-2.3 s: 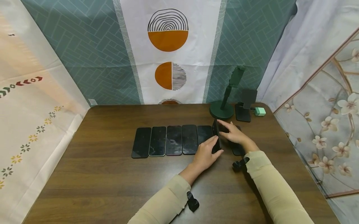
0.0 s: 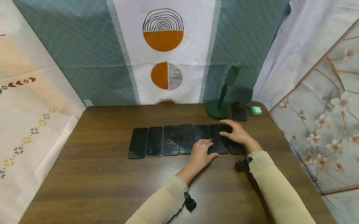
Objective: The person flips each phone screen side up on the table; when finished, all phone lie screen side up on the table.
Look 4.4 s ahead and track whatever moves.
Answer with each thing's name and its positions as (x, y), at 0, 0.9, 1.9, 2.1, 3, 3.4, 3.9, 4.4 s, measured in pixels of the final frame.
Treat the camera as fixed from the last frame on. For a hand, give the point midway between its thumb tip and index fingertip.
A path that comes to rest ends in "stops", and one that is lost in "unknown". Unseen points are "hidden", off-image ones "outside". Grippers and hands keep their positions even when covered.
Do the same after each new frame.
dark gray smartphone: (235, 144) (235, 144) (235, 139) (234, 139) (224, 135) (225, 137) (229, 138) (233, 139)
left hand: (215, 148) (232, 152) (233, 149) (233, 148) (229, 143) (227, 143) stops
right hand: (219, 127) (228, 129) (236, 126) (237, 127) (227, 127) (226, 130) (228, 132) (232, 131)

